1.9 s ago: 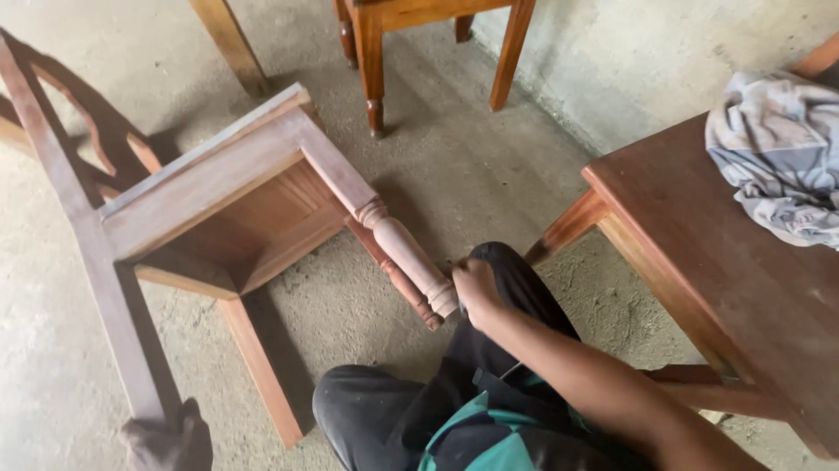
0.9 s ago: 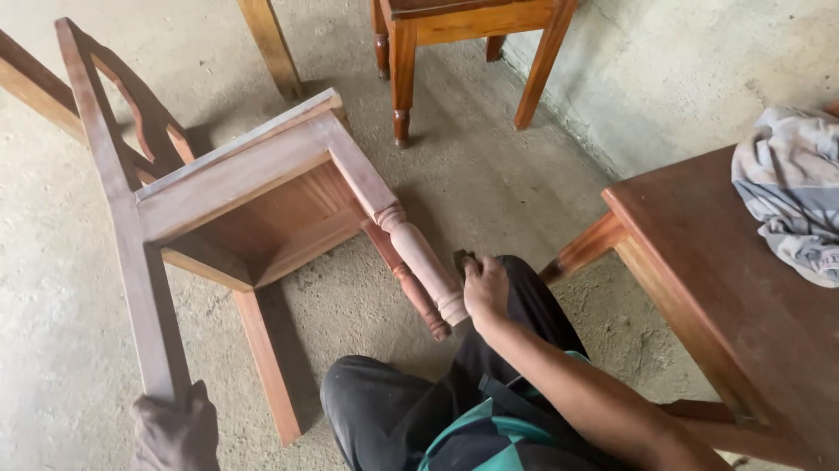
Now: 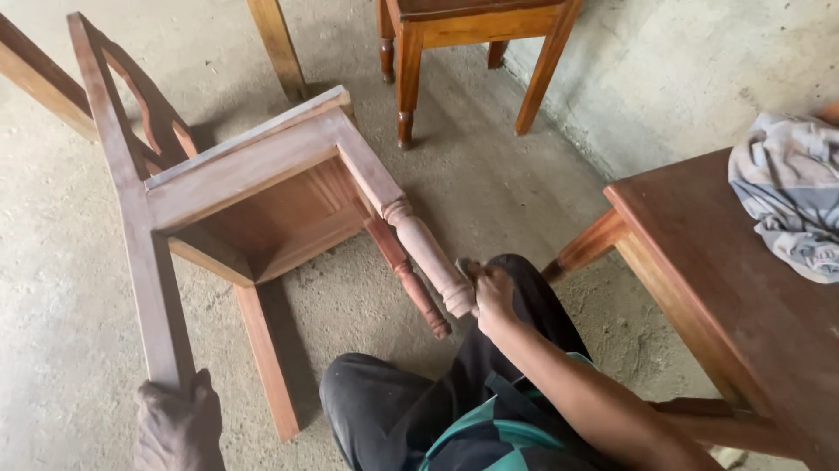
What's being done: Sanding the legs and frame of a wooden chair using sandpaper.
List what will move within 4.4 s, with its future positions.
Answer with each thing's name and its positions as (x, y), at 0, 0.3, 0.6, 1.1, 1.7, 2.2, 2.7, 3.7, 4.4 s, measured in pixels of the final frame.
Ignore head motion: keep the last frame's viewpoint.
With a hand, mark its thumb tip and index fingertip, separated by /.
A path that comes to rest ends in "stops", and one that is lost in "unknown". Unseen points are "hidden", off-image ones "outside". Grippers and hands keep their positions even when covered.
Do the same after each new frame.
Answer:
folded gray sandpaper: (467, 272) (468, 277) (464, 255) (425, 294) hidden hidden hidden (390, 220) (376, 200)
right hand: (473, 260)/(471, 270) (467, 271)/(465, 279) (471, 253)/(470, 263) (417, 286)/(435, 279) (416, 273)/(420, 272) (427, 300)/(427, 298) (412, 268)/(416, 266) (387, 219)/(398, 219) (376, 203)/(390, 200)

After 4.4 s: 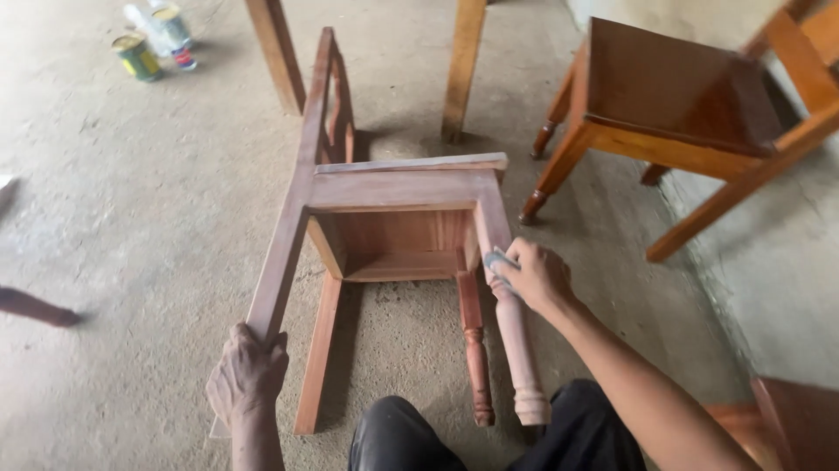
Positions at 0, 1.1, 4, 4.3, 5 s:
folded gray sandpaper: (497, 262) (482, 216) (488, 188) (524, 224) (516, 251)
right hand: (495, 264)/(510, 268) (481, 214)/(494, 220) (494, 197)/(486, 205) (519, 237)/(521, 230) (508, 253)/(512, 226)

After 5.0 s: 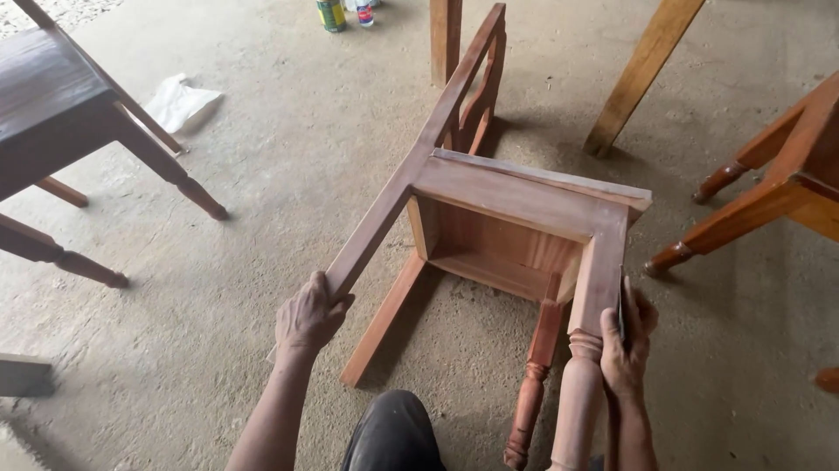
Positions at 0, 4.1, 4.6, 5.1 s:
folded gray sandpaper: (621, 311) hidden (570, 326) (599, 278)
right hand: (609, 310)/(627, 281) (601, 280)/(636, 271) (638, 322)/(595, 302) (642, 305)/(585, 289)

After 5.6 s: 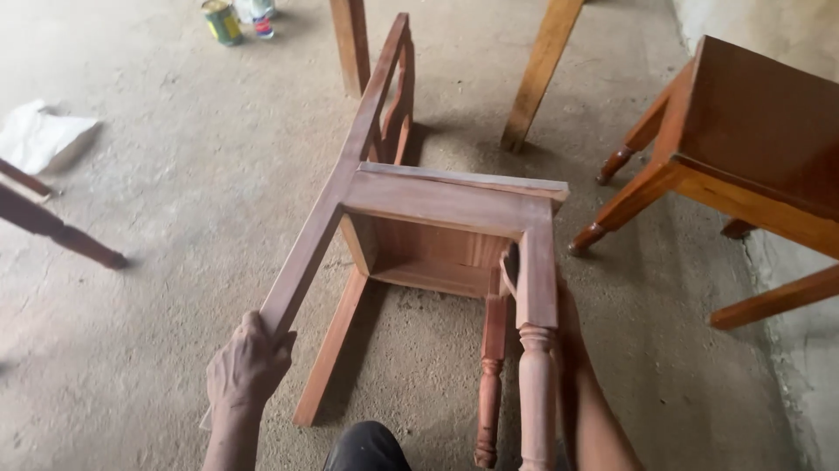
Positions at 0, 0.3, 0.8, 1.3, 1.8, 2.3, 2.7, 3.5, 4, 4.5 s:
folded gray sandpaper: (513, 262) (513, 265) (514, 294) (564, 331) (543, 299) (537, 254) (535, 266) (538, 265) (534, 228) (531, 227)
right hand: (562, 300)/(520, 282) (556, 262)/(523, 247) (567, 288)/(528, 288) (560, 325)/(532, 316) (528, 284)/(563, 273) (519, 254)/(555, 227) (517, 279)/(542, 243) (532, 271)/(546, 248) (523, 230)/(546, 215) (517, 225)/(542, 202)

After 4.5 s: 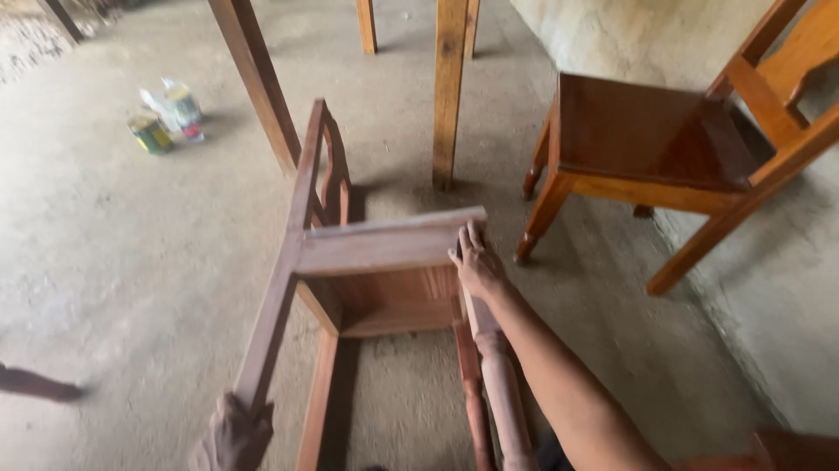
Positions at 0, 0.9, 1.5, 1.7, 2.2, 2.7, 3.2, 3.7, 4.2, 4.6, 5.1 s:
folded gray sandpaper: (463, 245) (494, 311) (519, 365) (543, 438) (537, 437) (483, 384) (534, 391) (548, 457) outside outside (522, 436)
right hand: (450, 246)/(466, 222) (516, 425)/(519, 392) (509, 372)/(526, 352) (544, 408)/(509, 408) (544, 411)/(510, 406) (527, 372)/(504, 375) (530, 390)/(514, 392) (544, 460)/(530, 449) outside/(529, 463) (561, 458)/(540, 458) (538, 424)/(528, 436)

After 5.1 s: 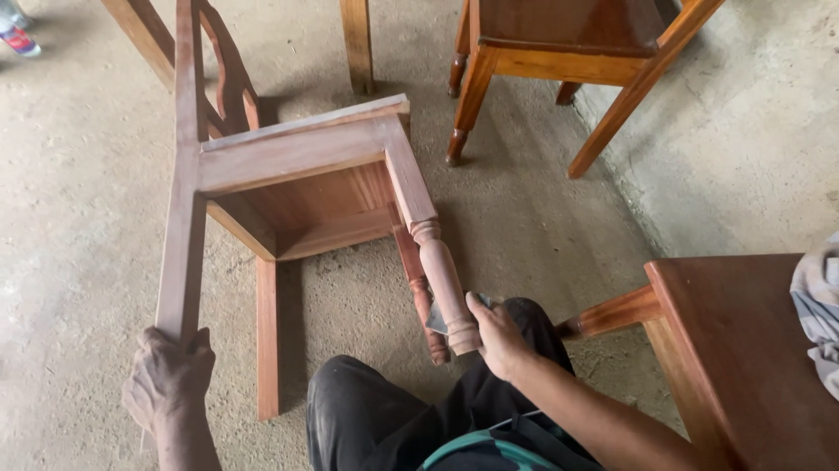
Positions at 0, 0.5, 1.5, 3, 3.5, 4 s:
folded gray sandpaper: (461, 311) (481, 316) (464, 345) (437, 322) (454, 318) (454, 319)
left hand: (207, 334)/(159, 346) (208, 332)/(160, 341) (350, 365)/(326, 323) (450, 321)/(468, 334) (479, 319)/(440, 331) (473, 348)/(453, 337)
right hand: (474, 298)/(467, 311) (476, 315)/(464, 302) (466, 355)/(452, 337) (400, 223)/(433, 175) stops

